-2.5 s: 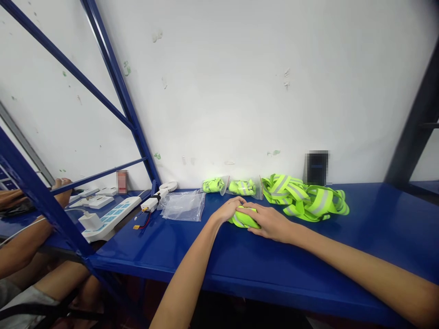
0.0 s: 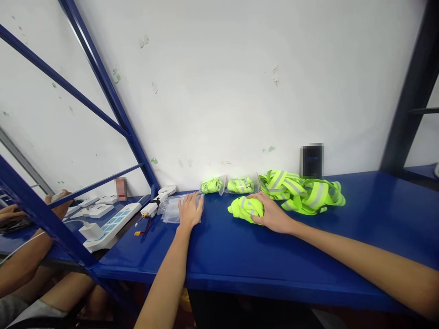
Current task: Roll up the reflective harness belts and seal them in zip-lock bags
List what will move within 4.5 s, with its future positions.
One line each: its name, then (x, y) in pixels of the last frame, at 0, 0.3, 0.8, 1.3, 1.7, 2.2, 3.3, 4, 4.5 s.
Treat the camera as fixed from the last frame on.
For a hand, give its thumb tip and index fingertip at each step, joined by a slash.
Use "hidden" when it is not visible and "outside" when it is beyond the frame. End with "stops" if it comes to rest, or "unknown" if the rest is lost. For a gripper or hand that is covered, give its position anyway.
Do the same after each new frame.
rolled neon reflective harness belt: (246, 209) (246, 208) (244, 210) (252, 205) (251, 212) (249, 215) (244, 219) (246, 224) (246, 236)
clear zip-lock bag: (180, 208) (195, 206) (206, 206) (214, 209) (220, 220) (220, 223) (210, 217) (211, 219) (212, 224)
left hand: (202, 198)/(201, 195) (204, 196)/(209, 199) (219, 193)/(230, 199) (245, 221)/(242, 195) (250, 233)/(243, 197) (250, 232)/(247, 201) (240, 232)/(237, 207) (241, 237)/(236, 212) (242, 244)/(243, 220)
right hand: (253, 216)/(247, 199) (253, 213)/(248, 198) (249, 217)/(243, 199) (256, 209)/(251, 194) (261, 219)/(248, 208) (262, 224)/(248, 215) (257, 233)/(240, 225) (257, 235)/(241, 235) (255, 244)/(243, 248)

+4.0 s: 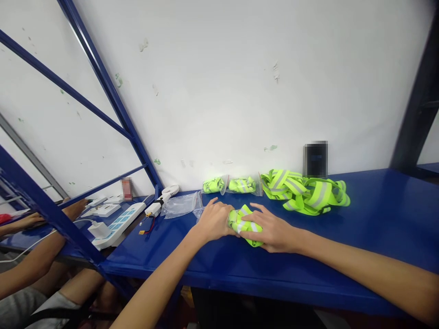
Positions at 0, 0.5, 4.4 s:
rolled neon reflective harness belt: (246, 225) (245, 236) (236, 225)
clear zip-lock bag: (211, 219) (212, 224) (234, 225)
left hand: (241, 238)/(236, 213) (242, 245)/(243, 221) unknown
right hand: (256, 236)/(241, 235) (255, 245)/(242, 249) (263, 225)/(252, 215)

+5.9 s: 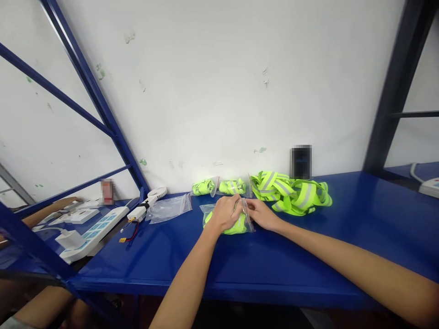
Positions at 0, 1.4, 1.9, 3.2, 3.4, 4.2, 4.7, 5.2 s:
left hand: (241, 201)/(240, 206) (236, 195)/(236, 199) (236, 196)/(238, 199) (236, 203)/(238, 206) (235, 201)/(236, 204) (234, 203)/(234, 202) (236, 203)/(238, 196) (236, 204)/(239, 194)

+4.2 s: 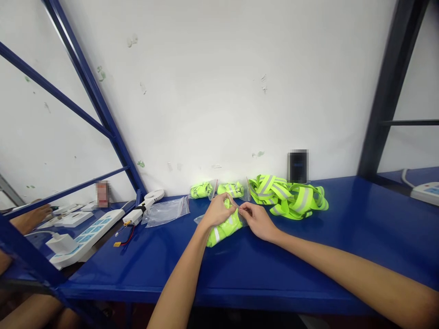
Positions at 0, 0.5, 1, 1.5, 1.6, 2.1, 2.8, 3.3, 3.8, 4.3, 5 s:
left hand: (233, 207)/(233, 206) (235, 207)/(237, 200) (235, 207)/(238, 198) (236, 206)/(238, 200) (236, 206)/(238, 199) (235, 206)/(238, 198) (236, 207)/(239, 198) (236, 207)/(239, 198) (237, 207)/(241, 199) (238, 207)/(241, 198) (235, 198)/(239, 203)

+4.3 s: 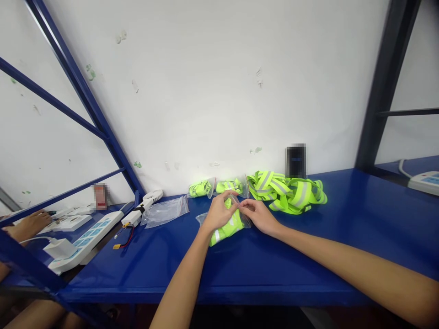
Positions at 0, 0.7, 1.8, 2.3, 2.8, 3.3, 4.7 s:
rolled neon reflective harness belt: (226, 227) (226, 224) (237, 217) (251, 214) (208, 181) stops
clear zip-lock bag: (225, 224) (225, 223) (235, 216) (254, 214) (208, 182) (208, 185) (205, 183)
loose neon reflective harness belt with black buckle: (287, 192) (287, 192) (287, 192) (287, 192) (287, 192) (284, 193) (244, 197)
left hand: (237, 204)/(240, 195) (233, 196)/(238, 200) (237, 195)/(236, 199) (240, 197)/(234, 201) (193, 173)/(195, 178) (206, 192)/(196, 177) (213, 200)/(211, 201)
right hand: (238, 207)/(239, 211) (239, 208)/(240, 211) (247, 194)/(245, 199) (249, 194)/(244, 198) (273, 168)/(270, 166) (265, 186)/(259, 173) (250, 145)/(248, 150)

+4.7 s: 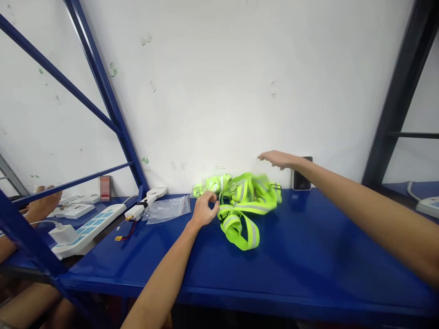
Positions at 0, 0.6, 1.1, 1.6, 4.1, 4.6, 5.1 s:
loose neon reflective harness belt with black buckle: (248, 203) (260, 208) (251, 198) (249, 202) (259, 235) (262, 239) (262, 238)
left hand: (217, 203)/(216, 203) (223, 200)/(229, 210) (225, 201)/(220, 185) (216, 188)/(216, 185) (236, 204)/(233, 187) (232, 194)/(238, 192) (230, 193)/(231, 194)
right hand: (258, 152)/(256, 156) (237, 252)/(219, 226) (243, 179)/(240, 180) (256, 179)/(257, 180) (254, 190)/(246, 200) (249, 201)/(247, 198) unknown

